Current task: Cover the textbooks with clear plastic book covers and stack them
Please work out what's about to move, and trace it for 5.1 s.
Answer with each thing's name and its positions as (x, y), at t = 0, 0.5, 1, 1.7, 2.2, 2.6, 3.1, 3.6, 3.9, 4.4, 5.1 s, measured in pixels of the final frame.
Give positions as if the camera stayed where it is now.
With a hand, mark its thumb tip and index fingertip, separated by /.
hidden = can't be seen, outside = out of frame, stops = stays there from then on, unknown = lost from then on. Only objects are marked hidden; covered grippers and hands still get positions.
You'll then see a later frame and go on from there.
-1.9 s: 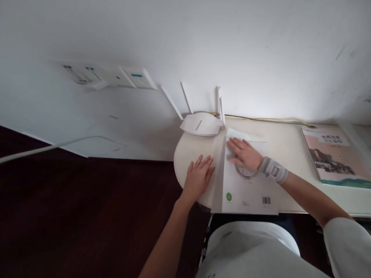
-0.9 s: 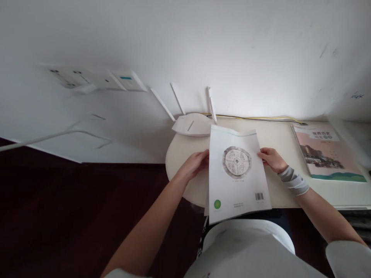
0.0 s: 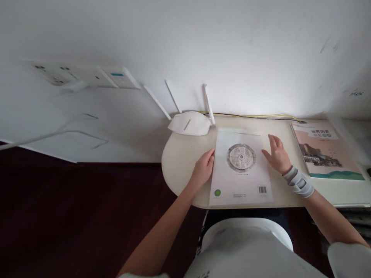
white and green calligraphy textbook: (241, 167) (241, 168) (243, 166) (277, 157) (281, 170) (280, 169) (279, 168) (269, 170) (267, 169) (266, 169) (263, 169)
clear plastic book cover: (239, 167) (221, 166) (223, 165) (249, 167) (249, 167) (249, 167) (249, 167) (249, 167) (249, 167) (249, 167) (232, 167)
left hand: (214, 156)/(216, 149) (209, 169)/(210, 155) (214, 168)/(215, 158) (210, 171)/(213, 162) (204, 168)/(206, 158) (263, 186)/(260, 169) (262, 185)/(259, 169) (228, 161)/(236, 151) (236, 166)/(232, 152) (230, 172)/(222, 160) (228, 177)/(225, 164)
right hand: (260, 150)/(263, 138) (212, 174)/(209, 160) (221, 163)/(216, 159) (285, 143)/(278, 144) (306, 162)/(298, 160) (297, 170)/(300, 161) (285, 169)/(284, 158) (257, 163)/(252, 136) (234, 170)/(232, 150) (242, 173)/(240, 157) (231, 169)/(229, 155)

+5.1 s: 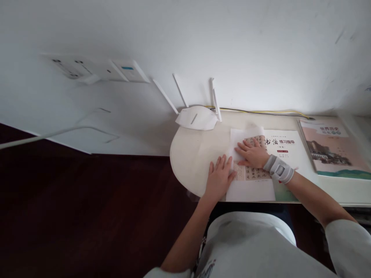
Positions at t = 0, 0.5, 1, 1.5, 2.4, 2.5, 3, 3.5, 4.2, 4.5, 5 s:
clear plastic book cover: (238, 162) (237, 161) (234, 159) (236, 161) (236, 163) (236, 163) (236, 163) (236, 163) (229, 161) (228, 162) (227, 163)
left hand: (233, 172)/(231, 159) (225, 168)/(226, 156) (222, 166)/(224, 154) (226, 173)/(231, 160) (258, 196)/(267, 183) (256, 195)/(264, 181) (255, 198)/(262, 187) (245, 195)/(252, 185) (222, 199)/(214, 177) (224, 203)/(215, 178) (224, 202)/(217, 180)
right hand: (237, 164)/(234, 150) (244, 201)/(236, 193) (243, 191)/(237, 181) (240, 188)/(236, 177) (253, 138)/(254, 127) (253, 139)/(254, 127) (252, 145)/(251, 131) (251, 146)/(249, 136) (245, 189)/(234, 169) (234, 213)/(218, 189) (237, 214)/(217, 199)

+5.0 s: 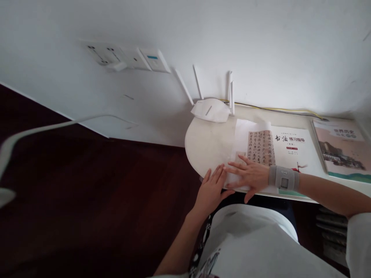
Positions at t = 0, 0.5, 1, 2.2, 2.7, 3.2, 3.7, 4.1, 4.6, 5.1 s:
white and green calligraphy textbook: (274, 158) (277, 159) (275, 158) (270, 158) (273, 159) (302, 160) (300, 158) (290, 166) (277, 167) (265, 157)
clear plastic book cover: (238, 154) (246, 154) (249, 155) (249, 155) (251, 156) (310, 156) (302, 156) (287, 165) (276, 165) (264, 154)
left hand: (233, 190)/(228, 169) (233, 189)/(227, 166) (267, 190)/(275, 182) (248, 192)/(256, 182) (212, 177)/(213, 184) (304, 144)/(304, 137) (302, 144)/(296, 130) (264, 133)/(261, 133) (255, 151)/(255, 139) (260, 155)/(256, 140)
right hand: (246, 202)/(227, 187) (267, 146)/(261, 132) (265, 139)/(267, 126) (259, 153)/(256, 136) (270, 135)/(268, 125) (319, 149)/(309, 141) (313, 182)/(308, 170) (304, 174)/(305, 162) (309, 181)/(318, 164) (276, 153)/(274, 139)

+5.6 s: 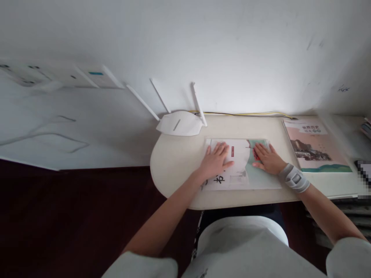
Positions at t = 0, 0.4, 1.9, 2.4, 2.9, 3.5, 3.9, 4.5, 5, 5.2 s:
white and green calligraphy textbook: (241, 164) (241, 165) (244, 166) (243, 163) (244, 163) (245, 165) (244, 165) (244, 165) (242, 168) (243, 174)
clear plastic book cover: (241, 160) (241, 161) (244, 161) (243, 161) (244, 163) (245, 165) (244, 165) (244, 165) (242, 168) (243, 174)
left hand: (229, 161)/(224, 146) (214, 151)/(206, 143) (208, 142)/(209, 141) (212, 138)/(213, 133) (213, 138)/(212, 142) (244, 149)/(240, 139) (241, 150)/(239, 139) (223, 151)/(221, 140) (242, 199)/(246, 200) (238, 194)/(239, 189)
right hand: (255, 163)/(257, 147) (273, 145)/(273, 144) (271, 136)/(272, 131) (270, 133)/(269, 132) (267, 133)/(270, 138) (262, 137)/(264, 138) (239, 153)/(241, 140) (252, 146)/(254, 139) (245, 146)/(247, 147) (249, 150)/(251, 152)

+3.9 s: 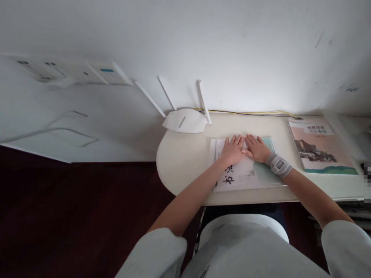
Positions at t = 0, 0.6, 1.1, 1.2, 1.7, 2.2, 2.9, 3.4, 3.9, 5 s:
white and green calligraphy textbook: (247, 163) (247, 164) (245, 167) (246, 173) (253, 162) (310, 156) (316, 145) (318, 145) stops
clear plastic book cover: (247, 163) (247, 164) (245, 167) (246, 173) (253, 162) (310, 156) (316, 145) (318, 145) stops
clear plastic book cover: hidden hidden hidden hidden hidden (349, 134) (349, 134) (349, 134) (349, 134) (332, 127)
left hand: (245, 148)/(242, 137) (227, 148)/(225, 138) (245, 196)/(249, 197) (241, 191)/(241, 186) (241, 174)/(244, 155) (292, 154)/(292, 146) (299, 142)/(293, 134) (304, 152)/(296, 139) (309, 169)/(300, 153) (283, 178)/(281, 160)
right hand: (242, 151)/(245, 138) (255, 144)/(257, 138) (249, 145)/(250, 146) (252, 149)/(254, 150) (274, 146)/(268, 154) (332, 146)/(328, 151) (335, 144)/(332, 145) (332, 143)/(329, 140) outside (335, 148)/(334, 151)

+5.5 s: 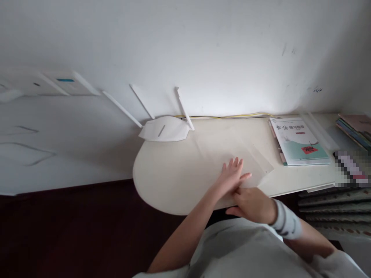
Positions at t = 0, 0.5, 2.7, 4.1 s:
clear plastic book cover: (233, 158) (245, 161) (230, 161) (230, 161)
pink textbook with blue stripe: (359, 125) (359, 125) (302, 117) (198, 164)
left hand: (250, 176)/(244, 161) (230, 180)/(233, 167) (244, 169)/(237, 152) (177, 164)/(174, 154)
right hand: (226, 205)/(229, 196) (266, 189)/(267, 169) (345, 141)/(339, 141) (231, 186)/(226, 174)

